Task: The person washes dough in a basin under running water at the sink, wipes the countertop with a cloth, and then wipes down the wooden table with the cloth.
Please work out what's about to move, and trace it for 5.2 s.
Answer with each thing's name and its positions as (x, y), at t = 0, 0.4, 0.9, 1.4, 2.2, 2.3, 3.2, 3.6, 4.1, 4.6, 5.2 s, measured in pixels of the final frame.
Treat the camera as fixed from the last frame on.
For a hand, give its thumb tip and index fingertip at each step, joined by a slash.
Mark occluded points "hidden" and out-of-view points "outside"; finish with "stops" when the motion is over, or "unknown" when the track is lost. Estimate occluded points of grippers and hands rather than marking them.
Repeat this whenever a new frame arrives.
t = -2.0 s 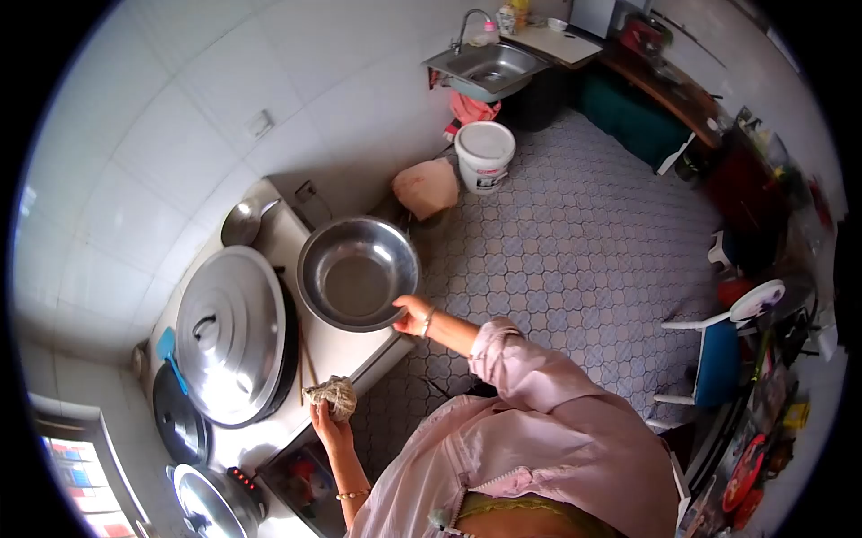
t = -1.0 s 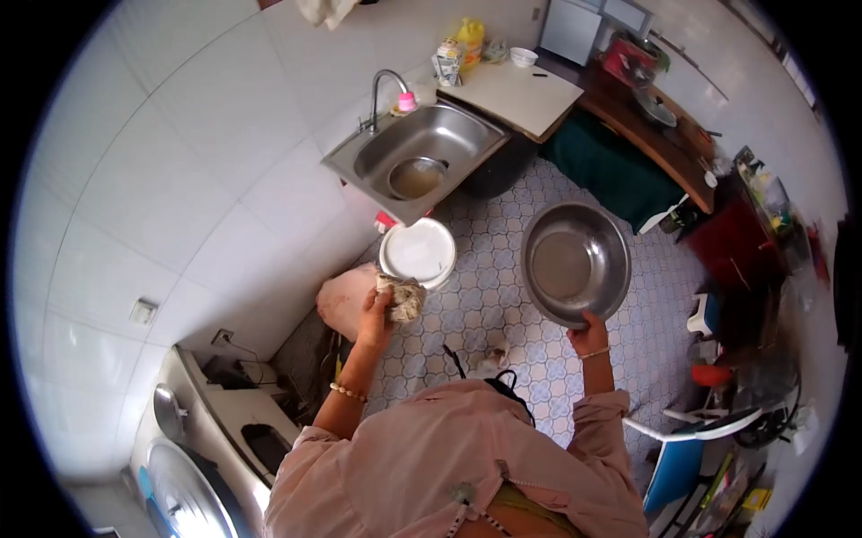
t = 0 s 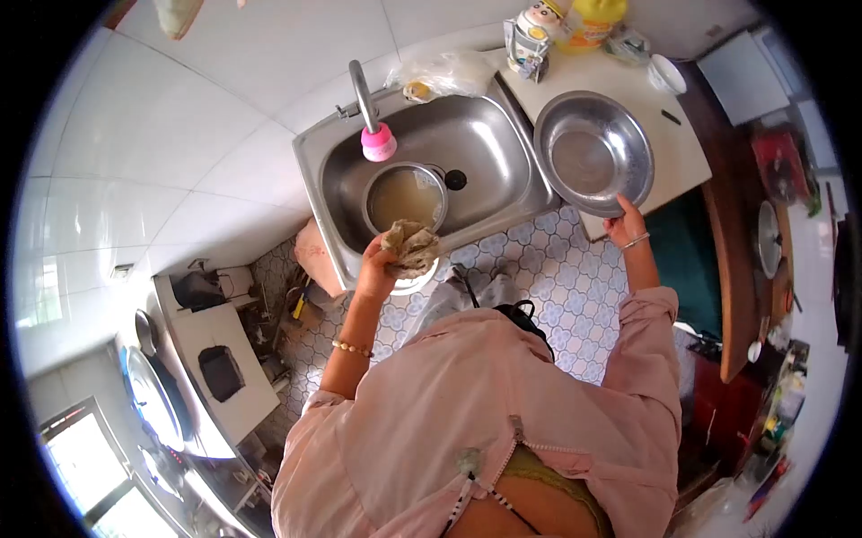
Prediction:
wide steel basin: (594, 152) (561, 124) (544, 132) (525, 129) (442, 159) (432, 169) (421, 189) (414, 192) stops
smaller steel bowl with blue sticker: (405, 199) (405, 199) (404, 201) (409, 199) (362, 173) (365, 175) (392, 140) (405, 141) (429, 155) (425, 151) (402, 176)
beige dishcloth: (411, 247) (366, 239) (365, 244) (369, 240) (320, 240) (327, 242) hidden hidden (348, 188) (337, 153) (334, 139)
left hand: (393, 258)/(403, 234) (359, 212)/(352, 221) (370, 218)/(366, 222) (376, 213)/(374, 212) (324, 208)/(327, 199) (326, 210)/(328, 202) (356, 166)/(356, 148) (363, 167)/(368, 150) (341, 156)/(329, 142) (330, 118)/(322, 115) (347, 98)/(339, 111)
right hand: (616, 197)/(612, 198) (604, 155)/(598, 157) (589, 168)/(585, 169) (573, 163)/(569, 165) (476, 161)/(484, 166) (459, 172)/(467, 180) (448, 184)/(457, 187) (450, 167)/(454, 132) (466, 165)/(467, 143) (460, 165)/(455, 171) (439, 186)/(436, 193)

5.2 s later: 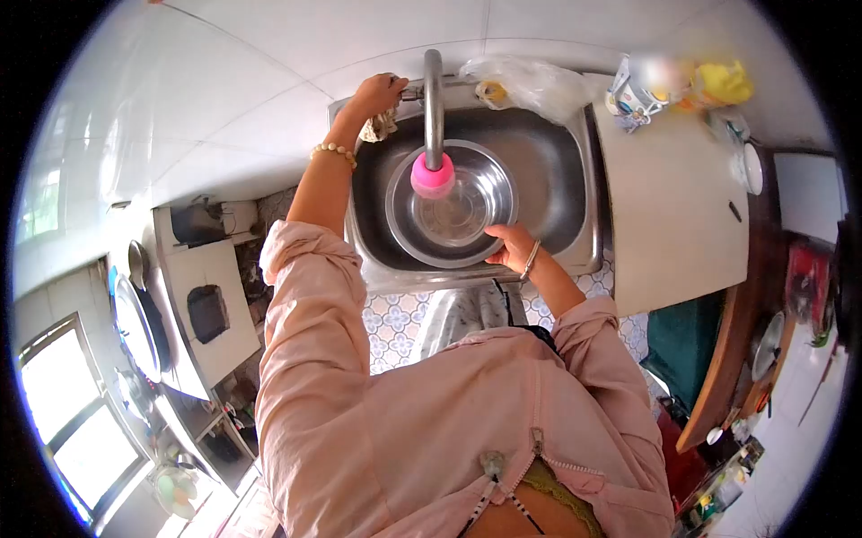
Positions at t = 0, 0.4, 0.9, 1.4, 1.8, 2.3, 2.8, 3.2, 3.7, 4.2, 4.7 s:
smaller steel bowl with blue sticker: (450, 204) (450, 208) (474, 200) (496, 194) (526, 193) (507, 193) (589, 193) (667, 238) (677, 231) (672, 220) (672, 220)
beige dishcloth: (379, 125) (374, 138) (353, 205) (358, 182) (382, 134) (381, 159) (346, 238) (570, 300) (732, 240) (737, 110) (717, 87)
left hand: (406, 80)/(392, 89) (396, 94)/(389, 92) (368, 165)/(368, 162) (365, 138)/(364, 130) (391, 98)/(395, 78) (388, 120)/(385, 101) (331, 225)/(343, 214) (540, 318)/(562, 285) (735, 215)/(737, 211) (735, 97)/(731, 81) (713, 73)/(709, 66)
right hand: (487, 227)/(481, 229) (484, 233)/(479, 234) (505, 226)/(502, 223) (525, 228)/(520, 226) (553, 236)/(550, 228) (545, 237)/(570, 194) (606, 240)/(598, 229) (678, 278)/(668, 271) (694, 255)/(688, 255) (775, 121)/(771, 119) (739, 56)/(728, 64)

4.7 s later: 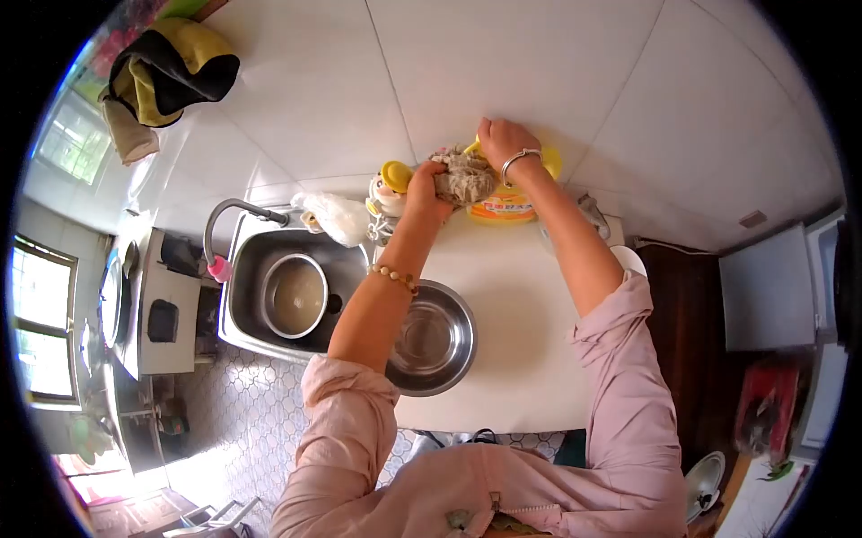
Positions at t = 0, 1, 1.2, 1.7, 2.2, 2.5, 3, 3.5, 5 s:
smaller steel bowl with blue sticker: (423, 338) (418, 337) (377, 355) (261, 342) (248, 308) (251, 297) (270, 297) (273, 292) (258, 293)
beige dishcloth: (463, 178) (324, 335) (271, 378) (222, 352) (276, 292) (270, 300) (287, 321) (280, 314) (277, 290)
left hand: (442, 163)/(450, 156) (300, 330)/(305, 307) (254, 376)/(256, 353) (213, 347)/(209, 331) (271, 300)/(269, 283) (268, 307)/(273, 294) (277, 328)/(285, 319) (274, 319)/(281, 311) (273, 303)/(281, 296)
right hand: (486, 122)/(493, 141) (449, 361)/(448, 362) (405, 393)/(402, 383) (271, 371)/(273, 366) (262, 329)/(261, 327) (267, 322)/(264, 321) (280, 323)/(293, 310) (280, 320)/(299, 301) (266, 322)/(277, 310)

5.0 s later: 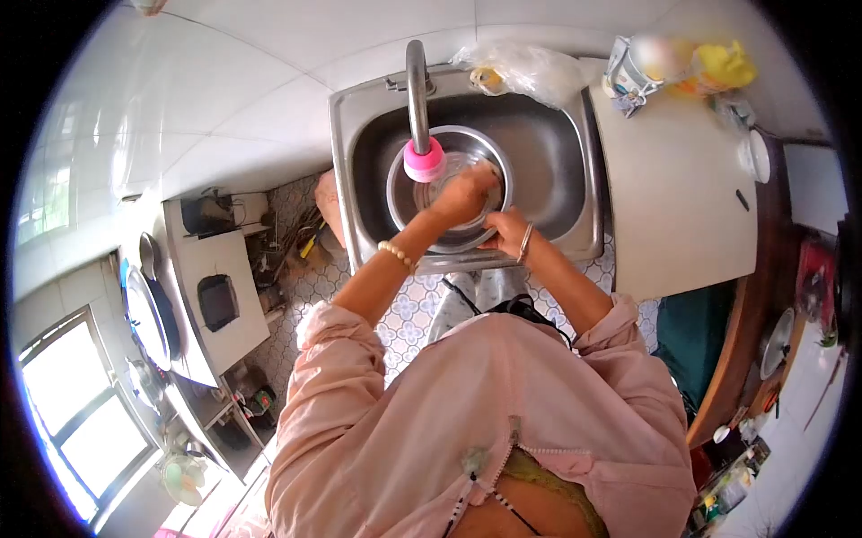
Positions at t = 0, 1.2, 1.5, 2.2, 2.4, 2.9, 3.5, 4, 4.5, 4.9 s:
smaller steel bowl with blue sticker: (447, 188) (447, 185) (446, 191) (457, 188) (459, 179) (481, 187) (503, 164) (512, 174) (497, 191) (519, 171)
beige dishcloth: (486, 175) (435, 139) (524, 189) (491, 226) (498, 217) (492, 192) (484, 156) (457, 203) (476, 142) (483, 188)
left hand: (482, 194)/(497, 182) (432, 162)/(438, 150) (498, 210)/(522, 195) (482, 243)/(493, 226) (488, 239)/(497, 208) (424, 178)/(435, 170) (510, 212)/(505, 176) (452, 176)/(464, 166) (481, 153)/(485, 134) (511, 230)/(503, 188)
right hand: (482, 224)/(481, 204) (483, 217)/(480, 212) (487, 223)/(477, 205) (493, 203)/(491, 202) (498, 189)/(491, 194) (545, 165)/(521, 165) (515, 169)/(518, 173) (562, 162)/(546, 158) (517, 186)/(515, 197) (549, 167)/(534, 164)

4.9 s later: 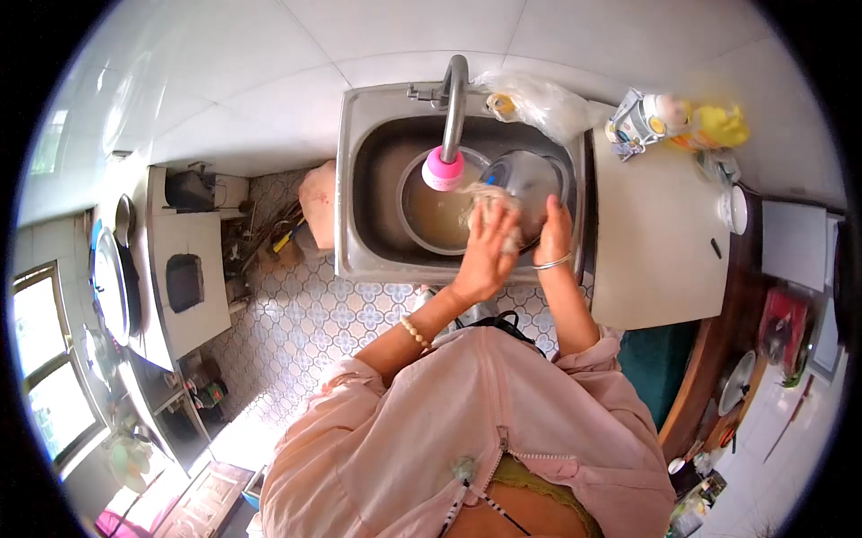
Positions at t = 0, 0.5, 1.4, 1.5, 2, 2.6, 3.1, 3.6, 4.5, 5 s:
smaller steel bowl with blue sticker: (523, 196) (520, 203) (490, 218) (497, 205) (495, 211) (475, 206) (438, 221) (465, 191) (443, 202) (434, 204)
beige dishcloth: (490, 206) (470, 201) (448, 231) (447, 240) (445, 260) (413, 202) (468, 188) (445, 212) (452, 200) (452, 200)
left hand: (510, 249)/(510, 209) (475, 207)/(468, 181) (457, 170)/(467, 170) (449, 186)/(467, 194) (428, 200)/(452, 203) (424, 211)/(422, 203) (479, 231)/(500, 209) (425, 205)/(413, 191) (418, 86)/(415, 79) (417, 74)/(413, 73)
right hand: (552, 197)/(537, 192) (566, 198)/(554, 198) (514, 229)/(519, 241) (528, 221)/(532, 239) (480, 258)/(486, 257) (512, 227)/(515, 218) (477, 240)/(468, 229) (495, 222)/(497, 200) (479, 230)/(474, 223) (470, 232)/(466, 214)

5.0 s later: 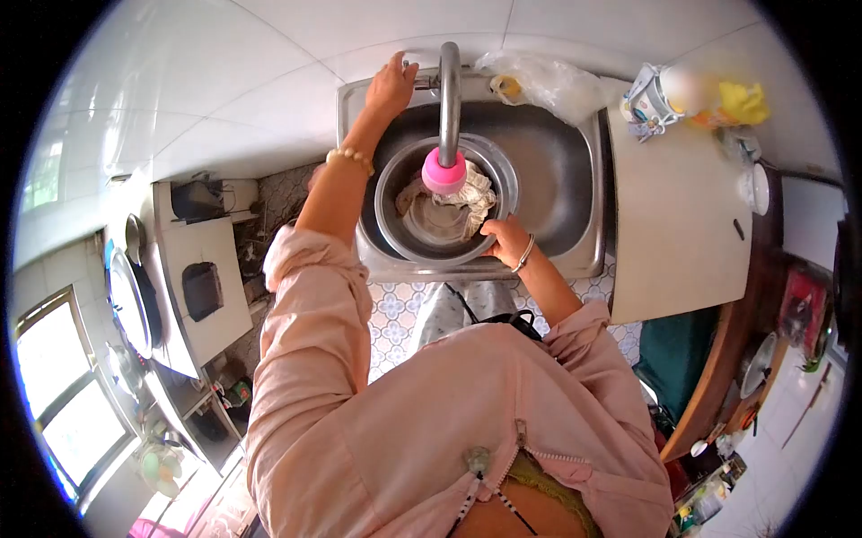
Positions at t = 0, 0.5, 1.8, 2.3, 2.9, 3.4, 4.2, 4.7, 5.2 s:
smaller steel bowl with blue sticker: (442, 202) (447, 200) (469, 194) (461, 183) (446, 206) (450, 213) (481, 186) (454, 203) (478, 195)
beige dishcloth: (455, 204) (469, 204) (473, 179) (466, 228) (484, 188) (459, 208) (500, 214) (486, 181) (461, 222)
left hand: (410, 63)/(405, 63) (474, 238)/(477, 225) (436, 213)/(444, 202) (470, 248)/(476, 239) (485, 204)/(480, 197) (435, 188)/(442, 172) (474, 207)/(486, 188) (488, 205)/(491, 181) (438, 225)/(446, 216)
right hand: (482, 229)/(477, 209) (481, 227)/(475, 219) (503, 220)/(499, 209) (484, 216)/(487, 201) (480, 239)/(477, 215) (491, 242)/(488, 232) (506, 212)/(507, 201) (492, 237)/(489, 218) (509, 226)/(512, 203)

